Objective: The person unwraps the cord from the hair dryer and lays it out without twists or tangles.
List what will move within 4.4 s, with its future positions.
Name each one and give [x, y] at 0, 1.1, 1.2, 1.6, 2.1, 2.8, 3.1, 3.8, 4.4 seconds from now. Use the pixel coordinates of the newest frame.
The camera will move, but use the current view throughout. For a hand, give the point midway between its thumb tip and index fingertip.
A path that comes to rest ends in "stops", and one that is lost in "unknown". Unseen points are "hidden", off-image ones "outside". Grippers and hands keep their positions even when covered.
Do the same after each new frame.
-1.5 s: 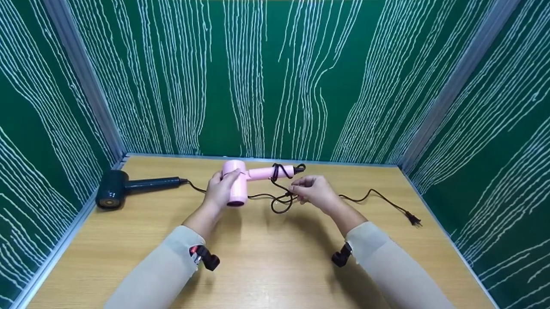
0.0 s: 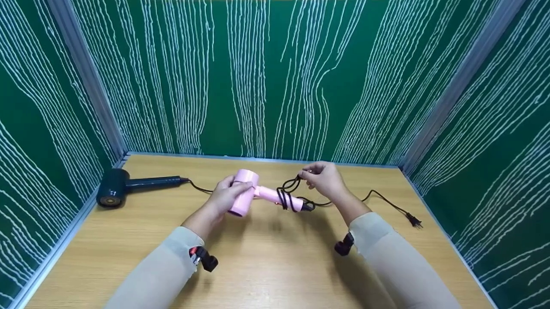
pink hair dryer with black cord: [254, 192] [245, 183] [244, 182] [242, 179] [241, 177] [242, 176] [245, 177] [250, 182] [253, 187]
left hand: [259, 178] [246, 171] [245, 171] [241, 168] [240, 167] [242, 167] [244, 168] [252, 172] [254, 176]
right hand: [311, 172] [309, 163] [309, 164] [308, 168] [305, 175] [304, 181] [305, 182] [311, 180] [314, 169]

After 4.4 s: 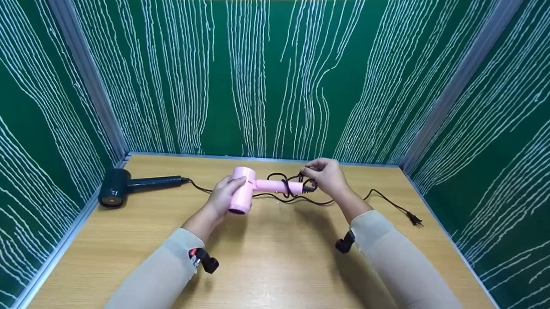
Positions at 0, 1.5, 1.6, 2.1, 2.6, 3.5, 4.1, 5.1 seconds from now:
pink hair dryer with black cord: [253, 186] [245, 185] [244, 184] [241, 180] [240, 177] [243, 176] [244, 182] [231, 180]
left hand: [255, 175] [245, 172] [244, 171] [239, 170] [239, 169] [243, 169] [245, 172] [231, 166]
right hand: [314, 168] [314, 151] [313, 151] [312, 157] [311, 165] [314, 171] [318, 167] [321, 154]

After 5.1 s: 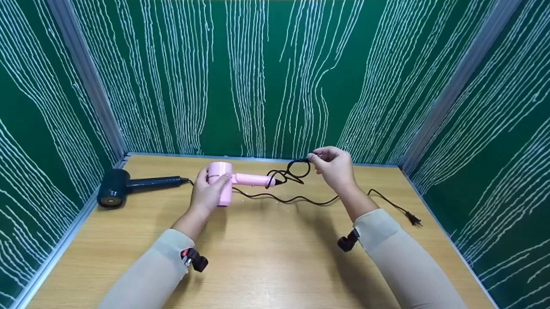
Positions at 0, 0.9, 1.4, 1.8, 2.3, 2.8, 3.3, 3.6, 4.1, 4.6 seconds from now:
pink hair dryer with black cord: [231, 180] [222, 170] [213, 166] [191, 177] [161, 198] [125, 216] [117, 221] [119, 220] [125, 219] [128, 219]
left hand: [230, 167] [218, 160] [211, 159] [190, 166] [161, 184] [120, 200] [109, 208] [112, 209] [117, 210] [120, 208]
right hand: [321, 154] [328, 155] [346, 153] [374, 154] [413, 160] [440, 178] [435, 200] [426, 212] [414, 223] [406, 225]

